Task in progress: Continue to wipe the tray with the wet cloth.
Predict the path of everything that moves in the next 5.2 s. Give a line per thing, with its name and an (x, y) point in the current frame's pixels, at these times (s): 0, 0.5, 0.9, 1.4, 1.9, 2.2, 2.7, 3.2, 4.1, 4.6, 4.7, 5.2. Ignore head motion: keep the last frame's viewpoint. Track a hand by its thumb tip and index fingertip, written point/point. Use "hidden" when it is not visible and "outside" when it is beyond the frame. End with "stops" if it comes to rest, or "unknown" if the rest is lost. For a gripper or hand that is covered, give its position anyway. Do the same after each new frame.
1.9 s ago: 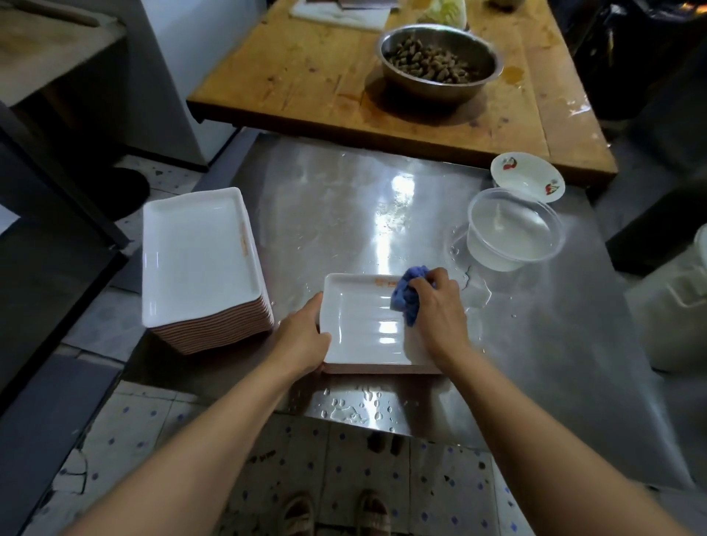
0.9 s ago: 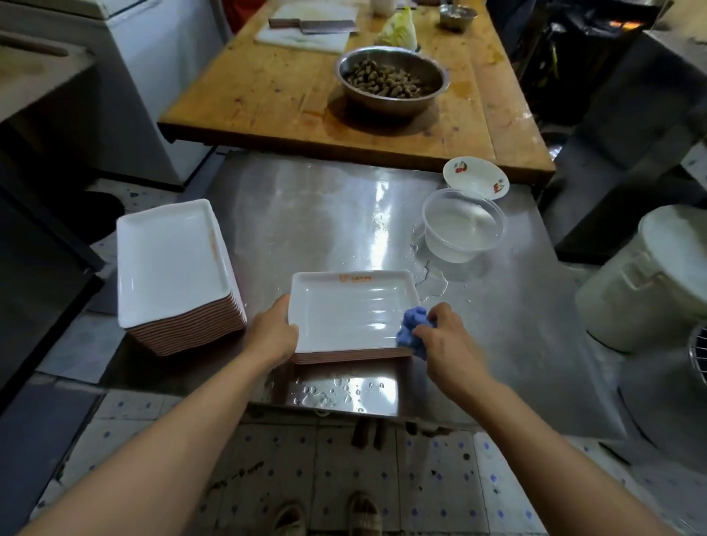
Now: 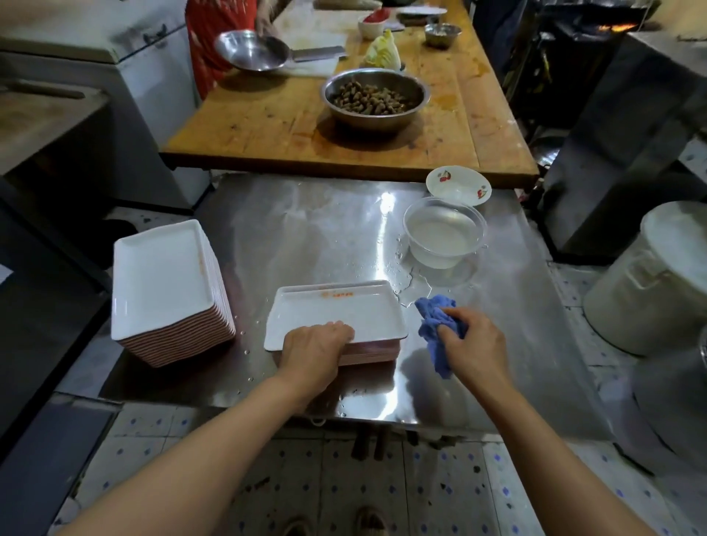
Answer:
blue cloth: (437, 327) (394, 253) (269, 187) (321, 190) (345, 264) (368, 252) (286, 185) (357, 202) (235, 228) (303, 237) (308, 244) (271, 264)
red and white rectangular tray: (336, 317) (315, 278) (289, 294) (289, 283) (296, 243) (305, 255) (315, 270) (298, 249) (298, 253) (231, 269) (224, 274) (129, 257)
left hand: (331, 339)/(348, 332) (288, 264)/(298, 259) (246, 270)/(260, 256) (232, 258)/(240, 253) (243, 229)/(251, 224) (246, 203)/(220, 144) (279, 251)/(273, 194) (227, 238)/(230, 214) (224, 242)/(236, 230) (140, 264)/(150, 247) (126, 272)/(140, 254) (100, 264)/(106, 262)
right hand: (441, 322)/(436, 307) (393, 266)/(399, 230) (260, 225)/(255, 183) (315, 214)/(320, 176) (327, 276)/(350, 224) (347, 285)/(357, 221) (277, 213)/(267, 149) (350, 234)/(348, 180) (220, 255)/(224, 206) (296, 234)/(307, 218) (299, 231)/(308, 225) (250, 240)/(260, 243)

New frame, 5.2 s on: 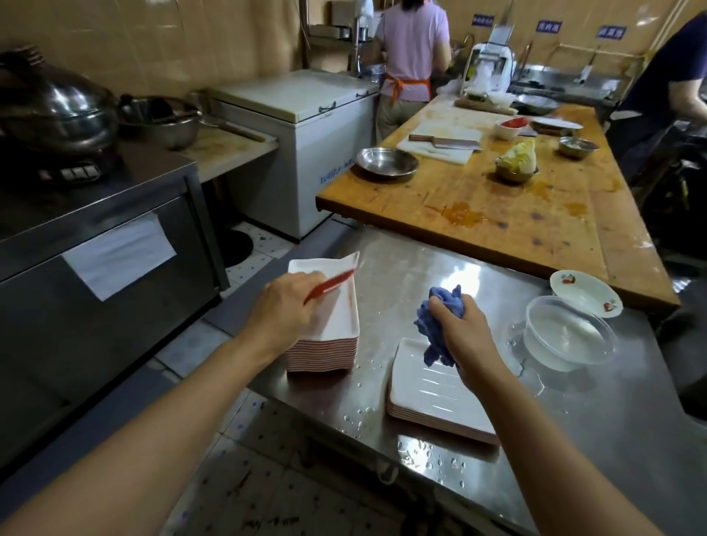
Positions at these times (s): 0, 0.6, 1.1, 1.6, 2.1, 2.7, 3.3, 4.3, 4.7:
blue cloth: (439, 322) (446, 342) (463, 359) (513, 398) (522, 411) (491, 402) (450, 361) (418, 400) (484, 399)
red and white rectangular tray: (325, 282) (318, 308) (320, 296) stops
left hand: (324, 285)/(324, 284) (318, 347)/(329, 334) (353, 343)/(351, 314) (399, 383)/(392, 364) (386, 374)/(386, 379) (394, 379)/(394, 382) (395, 383)/(396, 374) (394, 379)/(397, 354) (392, 382)/(404, 356)
right hand: (430, 298)/(431, 302) (436, 321)/(438, 321) (459, 336)/(460, 335) (504, 385)/(521, 371) (512, 400)/(533, 382) (486, 420)/(481, 400) (449, 369)/(447, 364) (416, 410)/(418, 401) (480, 405)/(488, 389)

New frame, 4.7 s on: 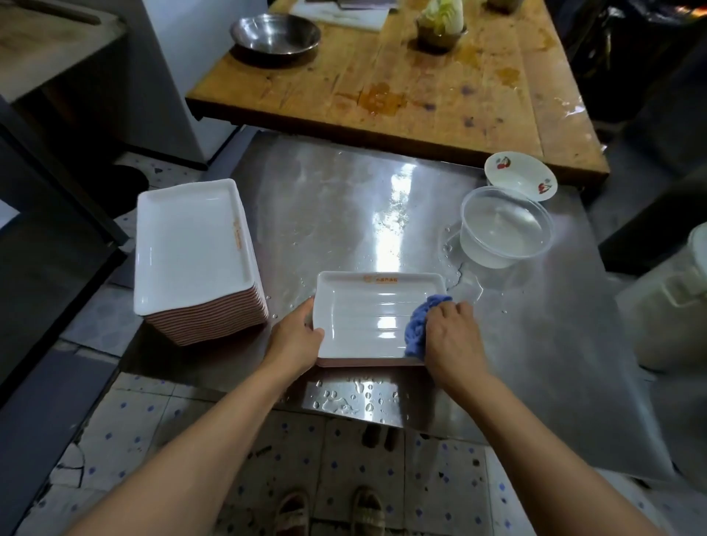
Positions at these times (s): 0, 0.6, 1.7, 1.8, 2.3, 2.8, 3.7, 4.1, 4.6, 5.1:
blue cloth: (422, 323) (339, 328) (481, 341) (489, 341) (495, 272) (322, 180) (450, 278) (526, 292) (456, 203) (508, 233)
red and white rectangular tray: (380, 316) (384, 310) (392, 323) (396, 324) (395, 281) (341, 313) (393, 219) (434, 256) (466, 277) (438, 222)
left hand: (316, 328)/(326, 295) (317, 329)/(331, 302) (377, 355)/(394, 333) (374, 358)/(393, 343) (368, 270)/(371, 251) (324, 263)/(337, 241) (350, 187)/(359, 160) (406, 153)/(369, 66) (412, 224)/(429, 151) (348, 184)/(349, 146)
right hand: (417, 331)/(425, 311) (347, 349)/(333, 328) (500, 349)/(481, 336) (507, 350)/(490, 334) (510, 281)/(499, 253) (328, 191)/(307, 121) (439, 236)/(469, 186) (491, 273)/(502, 215) (437, 144)/(464, 93) (516, 177)/(516, 136)

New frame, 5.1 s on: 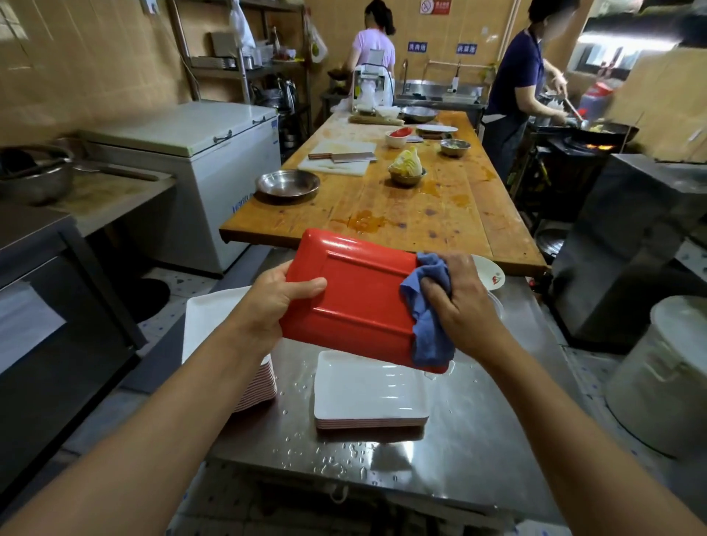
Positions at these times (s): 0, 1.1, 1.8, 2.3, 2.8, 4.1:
blue cloth: (426, 307) (323, 313) (342, 339) (325, 333) (332, 354) (395, 382)
red and white rectangular tray: (368, 300) (350, 311) (256, 339) (213, 315) (224, 336) (224, 331)
left hand: (329, 285)/(331, 265) (302, 301)/(319, 300) (192, 334)/(209, 329) (209, 321)/(215, 311) (223, 369)/(235, 346) (318, 405)/(320, 367)
right hand: (423, 276)/(422, 255) (315, 305)/(313, 262) (345, 306)/(342, 308) (322, 328)/(323, 315) (340, 349)/(327, 338) (398, 397)/(393, 393)

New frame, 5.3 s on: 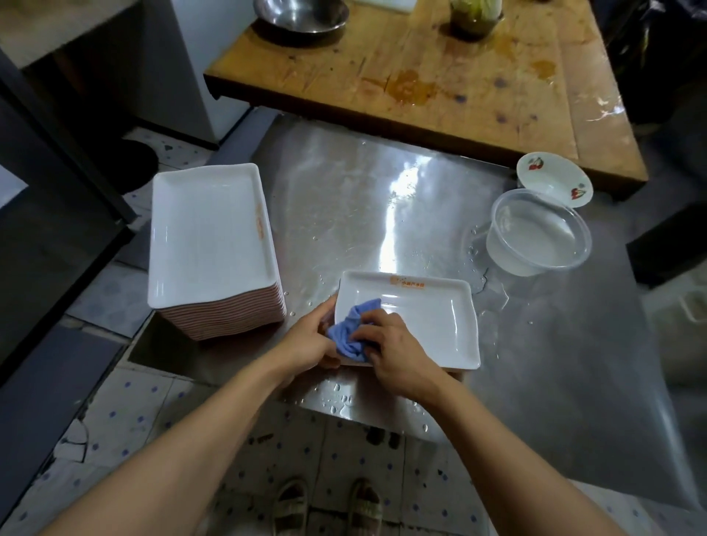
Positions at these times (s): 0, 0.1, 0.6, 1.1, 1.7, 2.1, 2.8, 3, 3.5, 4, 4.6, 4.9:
blue cloth: (351, 329) (353, 331) (442, 338) (391, 327) (502, 354) (524, 362) (544, 351) (558, 323) (450, 151) (490, 141) (520, 281) (598, 284)
red and white rectangular tray: (407, 319) (407, 320) (406, 320) (407, 320) (407, 323) (403, 321) (424, 313) (446, 282) (401, 299) (400, 288) (421, 243) (455, 259)
left hand: (336, 350)/(352, 296) (332, 343)/(348, 293) (338, 331)/(351, 287) (339, 328)/(350, 289) (351, 329)/(339, 289) (398, 359)/(420, 317) (424, 326)/(434, 314) (423, 283)/(422, 279) (371, 267)/(389, 245) (355, 242)/(372, 206) (364, 215)/(372, 193) (405, 192)/(354, 123)
right hand: (363, 340)/(351, 336) (358, 349)/(348, 337) (451, 346)/(445, 337) (403, 347)/(383, 328) (517, 354)/(515, 357) (542, 375)/(531, 376) (560, 365)/(540, 359) (566, 330)/(550, 327) (436, 189)/(433, 113) (471, 169)/(484, 97) (485, 297)/(536, 231) (552, 323)/(603, 241)

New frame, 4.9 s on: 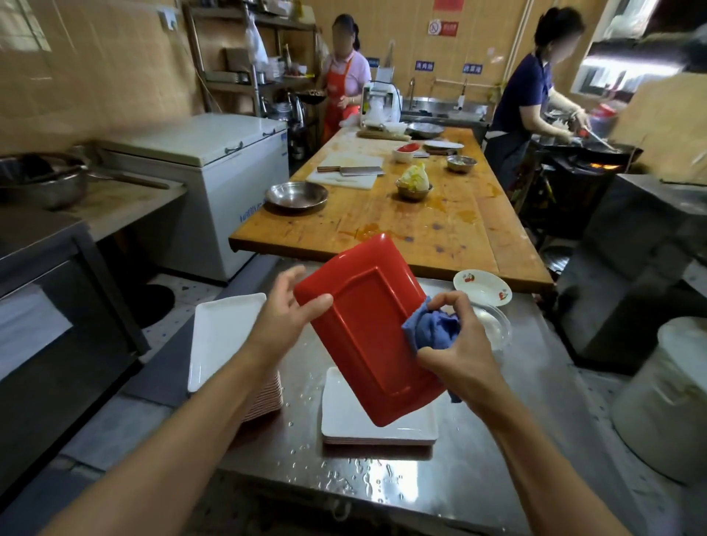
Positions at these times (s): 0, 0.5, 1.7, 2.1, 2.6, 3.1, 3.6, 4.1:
blue cloth: (432, 330) (411, 288) (408, 328) (336, 315) (360, 319) (341, 327) (338, 343) (347, 355)
red and white rectangular tray: (371, 328) (391, 343) (380, 311) (373, 329) (296, 340) (220, 315) (224, 337) (231, 339)
left hand: (338, 296)/(317, 269) (377, 330)/(385, 281) (338, 296)/(346, 300) (322, 314)/(338, 314) (244, 326)/(263, 324) (192, 313)/(202, 305) (233, 366)/(240, 352) (237, 381)/(242, 355)
right hand: (420, 355)/(426, 310) (404, 310)/(397, 266) (399, 356)/(400, 308) (333, 326)/(327, 284) (362, 303)/(359, 294) (339, 310)/(337, 308) (333, 326)/(331, 325) (344, 342)/(341, 336)

